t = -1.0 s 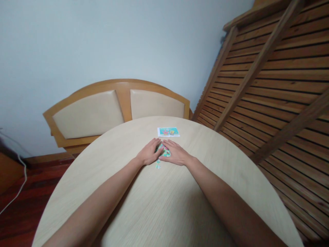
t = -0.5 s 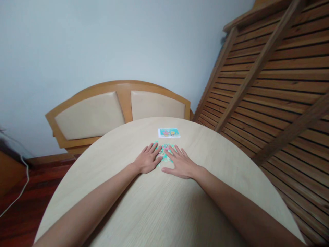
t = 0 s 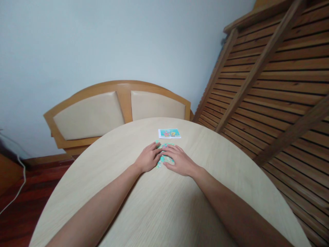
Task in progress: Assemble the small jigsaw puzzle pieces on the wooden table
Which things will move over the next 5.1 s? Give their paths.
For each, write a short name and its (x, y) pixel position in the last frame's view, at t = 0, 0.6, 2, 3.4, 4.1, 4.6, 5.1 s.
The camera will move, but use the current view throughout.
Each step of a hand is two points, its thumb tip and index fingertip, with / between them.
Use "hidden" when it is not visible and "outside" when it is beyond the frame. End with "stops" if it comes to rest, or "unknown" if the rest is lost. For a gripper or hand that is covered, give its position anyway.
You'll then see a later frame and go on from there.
pile of small jigsaw pieces: (164, 154) (164, 151) (165, 150) (163, 151) (164, 150) (163, 147) (164, 147)
left hand: (161, 154)/(163, 149) (160, 153)/(163, 150) (161, 155)/(165, 156) (153, 154)/(153, 145) (158, 157)/(154, 146) (160, 165)/(163, 161) (164, 172)/(165, 172)
right hand: (164, 164)/(160, 154) (165, 162)/(160, 159) (168, 156)/(166, 154) (168, 158)/(170, 146) (176, 156)/(172, 149) (175, 161)/(170, 154) (177, 159)/(177, 152)

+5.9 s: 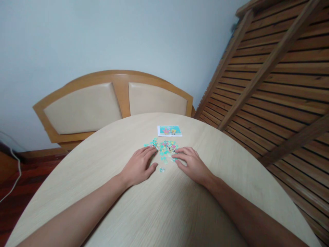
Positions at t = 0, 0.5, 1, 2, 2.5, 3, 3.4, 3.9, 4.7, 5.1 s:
small turquoise jigsaw piece: hidden hidden hidden hidden (156, 154) (162, 162) (167, 165) (168, 167) (167, 172) (167, 173)
left hand: (156, 163)/(159, 153) (158, 164)/(160, 153) (156, 161)/(159, 157) (155, 156)/(157, 153) (154, 156)/(158, 152) (161, 160)/(161, 161) (159, 172)/(160, 168) (163, 175)/(164, 174) stops
right hand: (176, 161)/(172, 158) (176, 161)/(170, 159) (176, 161)/(171, 159) (168, 186)/(159, 171) (164, 187)/(158, 165) (167, 166)/(164, 159) (168, 166)/(166, 165) (169, 167)/(163, 166) (167, 175)/(164, 170) (167, 176)/(163, 172)

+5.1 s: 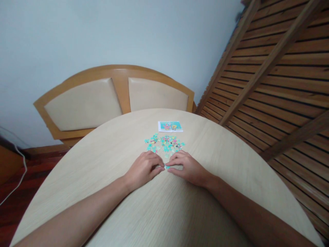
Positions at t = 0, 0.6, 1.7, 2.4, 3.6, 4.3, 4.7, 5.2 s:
turquoise and white jigsaw piece: hidden (154, 159) (161, 160) (162, 163) (162, 165) hidden hidden hidden
left hand: (165, 169)/(166, 169) (152, 160)/(155, 158) (160, 160)/(161, 160) (162, 160)/(162, 159) (161, 162)/(164, 161) (163, 169)/(165, 166) stops
right hand: (168, 171)/(164, 167) (169, 170)/(165, 164) (168, 171)/(164, 167) (168, 171)/(164, 170) (169, 172)/(163, 171) (172, 162)/(168, 162) (188, 146)/(184, 145) (180, 150)/(176, 145)

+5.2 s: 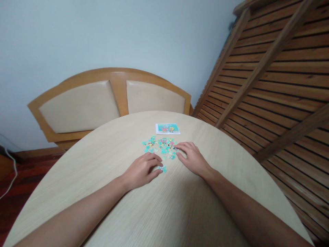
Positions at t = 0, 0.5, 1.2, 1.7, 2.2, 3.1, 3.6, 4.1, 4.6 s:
multicolored jigsaw piece: hidden hidden hidden hidden (167, 140) (164, 167) stops
right hand: (177, 152)/(173, 147) (167, 136)/(167, 135) (166, 140)/(166, 139) (166, 140)/(166, 140) (166, 141)/(166, 139) (164, 166)/(164, 161) (168, 173)/(162, 168) stops

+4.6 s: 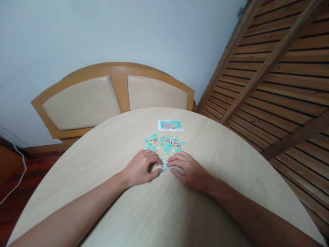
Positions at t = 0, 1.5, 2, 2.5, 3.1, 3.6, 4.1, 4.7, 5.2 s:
left hand: (161, 170)/(162, 167) (166, 175)/(163, 173) (153, 152)/(154, 145) (158, 160)/(161, 149) (159, 165)/(167, 155) (162, 165)/(169, 155) (162, 165)/(168, 156) (161, 164)/(165, 154) (163, 173)/(167, 169)
right hand: (171, 169)/(166, 167) (170, 170)/(166, 170) (170, 170)/(166, 168) (169, 172)/(166, 158) (177, 157)/(179, 144) (173, 160)/(171, 145) (172, 158)/(173, 140) (176, 150)/(175, 145) (185, 151)/(182, 149)

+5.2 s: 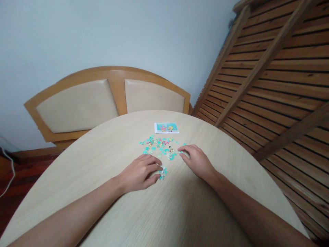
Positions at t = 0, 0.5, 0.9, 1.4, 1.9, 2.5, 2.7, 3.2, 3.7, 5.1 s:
small turquoise jigsaw piece: (181, 152) (175, 153) (167, 167) stops
left hand: (159, 175)/(163, 172) (159, 178)/(164, 174) (160, 180)/(166, 177) (160, 179)/(166, 178) (160, 179)/(166, 177) (160, 178)/(165, 176) (161, 177)/(163, 175) (155, 164)/(161, 152) (149, 155)/(149, 146) (153, 161)/(158, 152)
right hand: (181, 153)/(178, 152) (177, 155)/(174, 149) (168, 165)/(164, 157) (169, 167)/(163, 160) (170, 168)/(163, 161) (172, 162)/(168, 157) (171, 164)/(168, 157) (173, 161)/(169, 156) (174, 159)/(170, 156) (181, 159)/(179, 157)

